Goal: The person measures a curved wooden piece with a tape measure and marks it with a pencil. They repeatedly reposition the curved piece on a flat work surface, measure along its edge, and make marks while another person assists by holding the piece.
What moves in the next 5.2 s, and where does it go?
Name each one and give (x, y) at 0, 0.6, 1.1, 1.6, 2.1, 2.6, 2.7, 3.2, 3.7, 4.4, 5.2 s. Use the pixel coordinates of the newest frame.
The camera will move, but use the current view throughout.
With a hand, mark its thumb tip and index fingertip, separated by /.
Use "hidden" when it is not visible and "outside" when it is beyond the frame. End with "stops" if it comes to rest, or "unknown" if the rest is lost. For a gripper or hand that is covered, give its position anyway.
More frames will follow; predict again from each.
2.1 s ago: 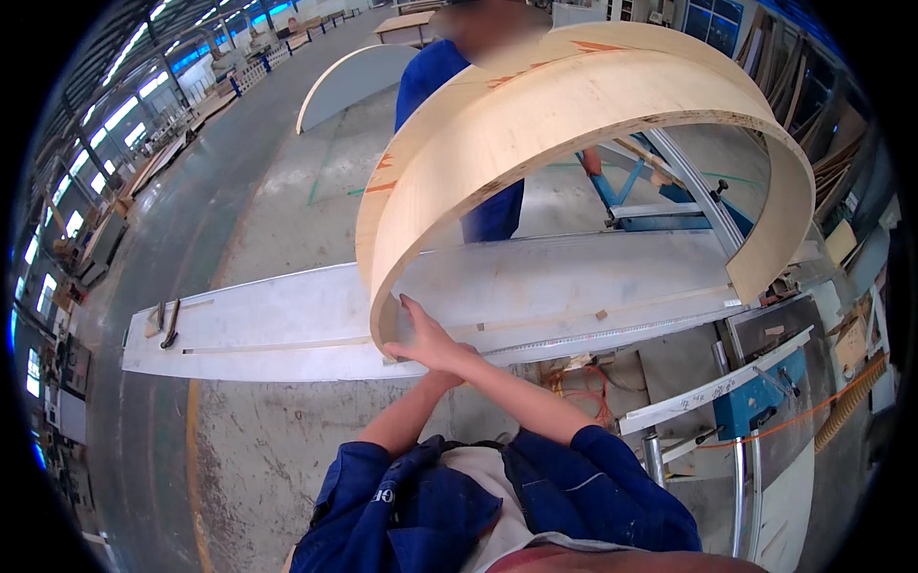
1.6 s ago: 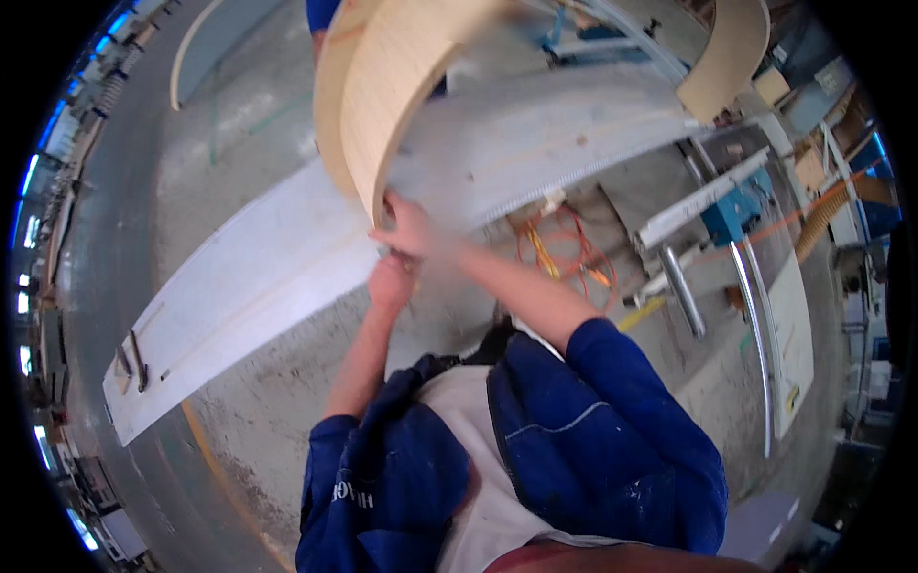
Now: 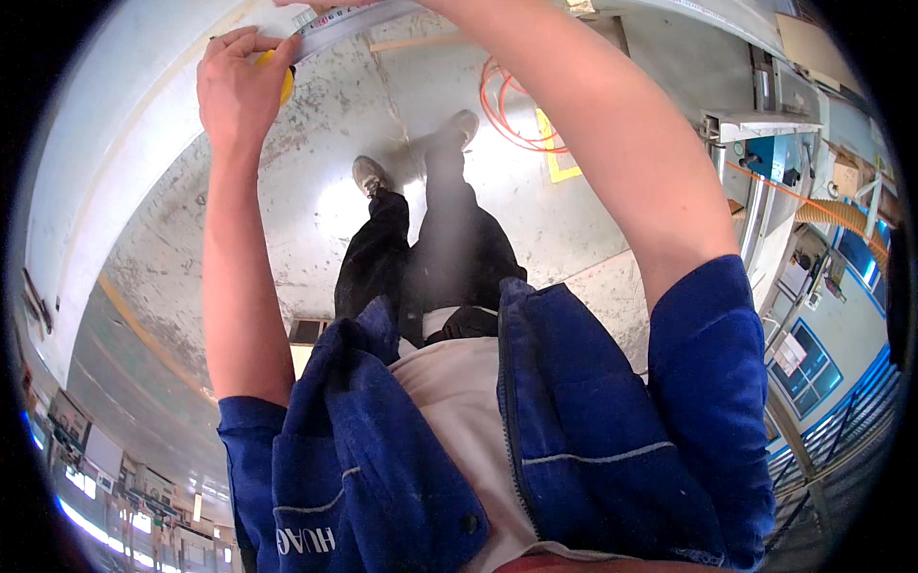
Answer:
right hand: outside outside outside (297, 4)/outside stops

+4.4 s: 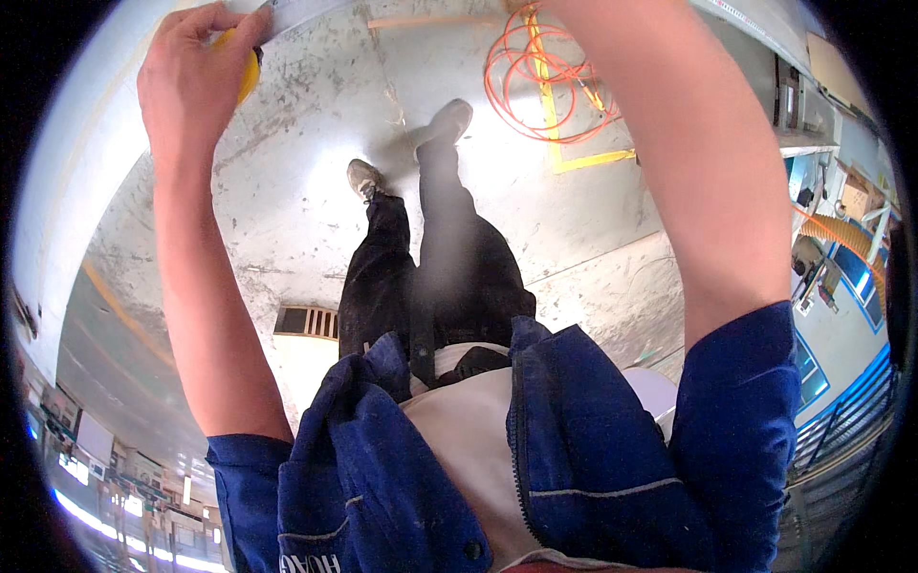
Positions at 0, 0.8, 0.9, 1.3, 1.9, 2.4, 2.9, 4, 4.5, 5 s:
yellow tape measure: (245, 70) (240, 68) (255, 50) (235, 79) (242, 83) (250, 67) (251, 63) (254, 62) (266, 42) (260, 41)
left hand: (254, 18)/(234, 20) (257, 11)/(233, 15) (260, 2)/(236, 8) (248, 17)/(227, 27) (245, 32)/(224, 37) (261, 10)/(244, 20) (263, 6)/(246, 13) (263, 28)/(245, 37) (273, 20)/(255, 29) (274, 22)/(256, 30)

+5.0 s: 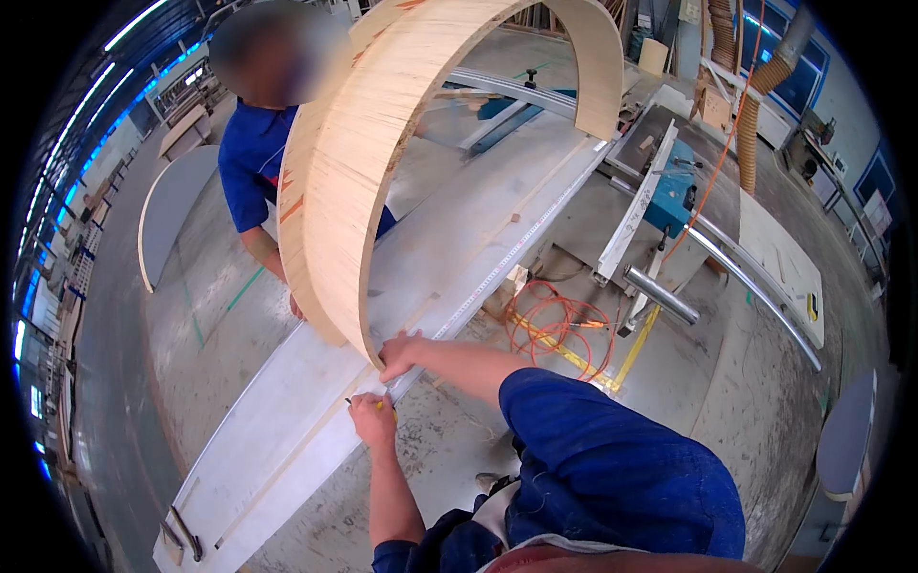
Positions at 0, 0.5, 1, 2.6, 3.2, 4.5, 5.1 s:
curved wooden arch: (394, 72) (377, 105) (387, 142) (345, 124) (396, 63) (375, 96) (364, 101)

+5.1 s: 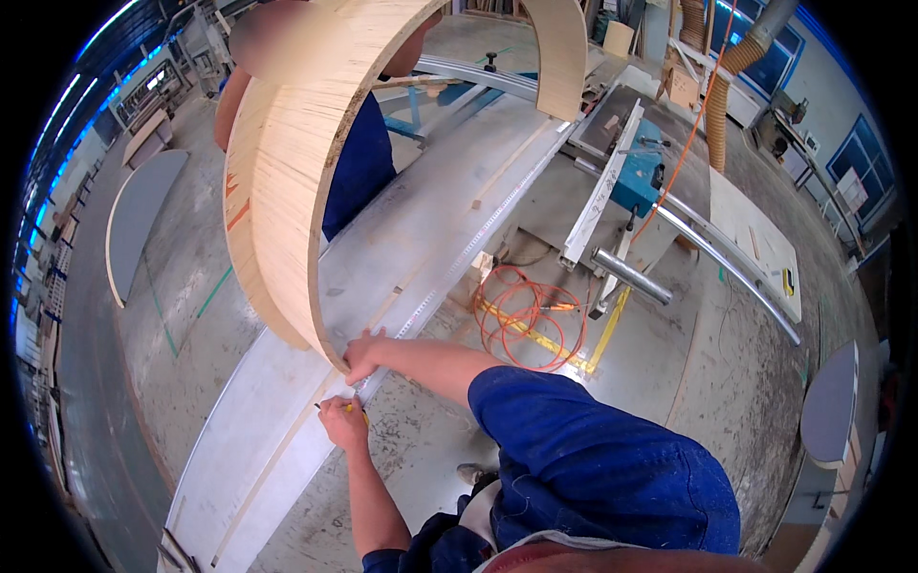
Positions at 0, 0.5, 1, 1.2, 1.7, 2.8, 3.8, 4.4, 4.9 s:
curved wooden arch: (316, 93) (315, 84) (314, 89) (292, 118) (339, 349) (293, 311) (337, 72) (336, 96) (334, 151)

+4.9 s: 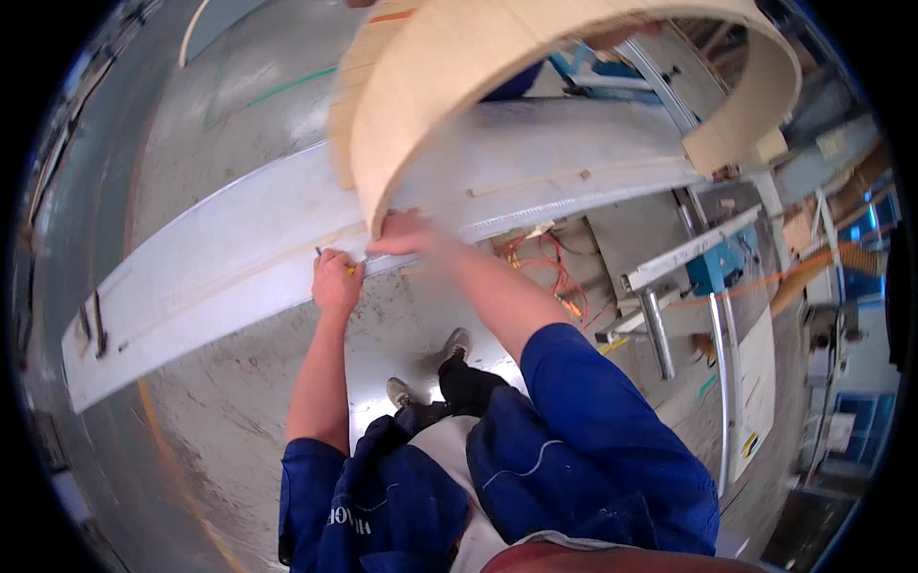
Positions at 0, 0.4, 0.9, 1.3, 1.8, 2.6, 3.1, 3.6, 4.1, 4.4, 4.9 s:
curved wooden arch: (495, 36) outside outside outside (364, 133) (382, 161) (413, 36) outside outside (515, 38) (536, 39)
yellow tape measure: (353, 271) (338, 291) (339, 291) (343, 288) (350, 276) (352, 271) (352, 283) (346, 286) (353, 286) (356, 271) (349, 274)

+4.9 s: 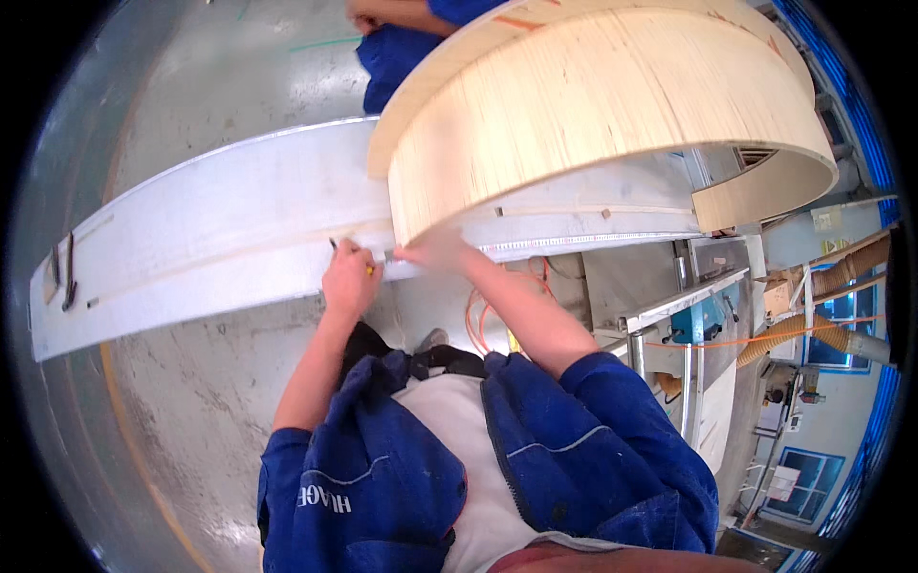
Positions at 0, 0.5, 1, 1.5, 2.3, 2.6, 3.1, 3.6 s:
curved wooden arch: (617, 86) (638, 209) (705, 312) (753, 340) (711, 304) (652, 216) (618, 32) outside
yellow tape measure: (372, 271) (382, 316) (364, 309) (359, 310) (361, 308) (367, 312) (359, 288) (342, 283)
left hand: (378, 268)/(369, 269) (398, 290)/(389, 294) (389, 286)/(382, 292) (385, 293)/(383, 297) (383, 287)/(380, 289) (386, 287)/(382, 287) (372, 265)/(360, 264) (362, 262)/(349, 260)
right hand: (395, 261)/(408, 233) (423, 254)/(419, 265) (416, 279)/(426, 266) (419, 300)/(421, 269) (402, 287)/(410, 269) (405, 289)/(411, 287) (390, 255)/(402, 229) (382, 250)/(391, 233)

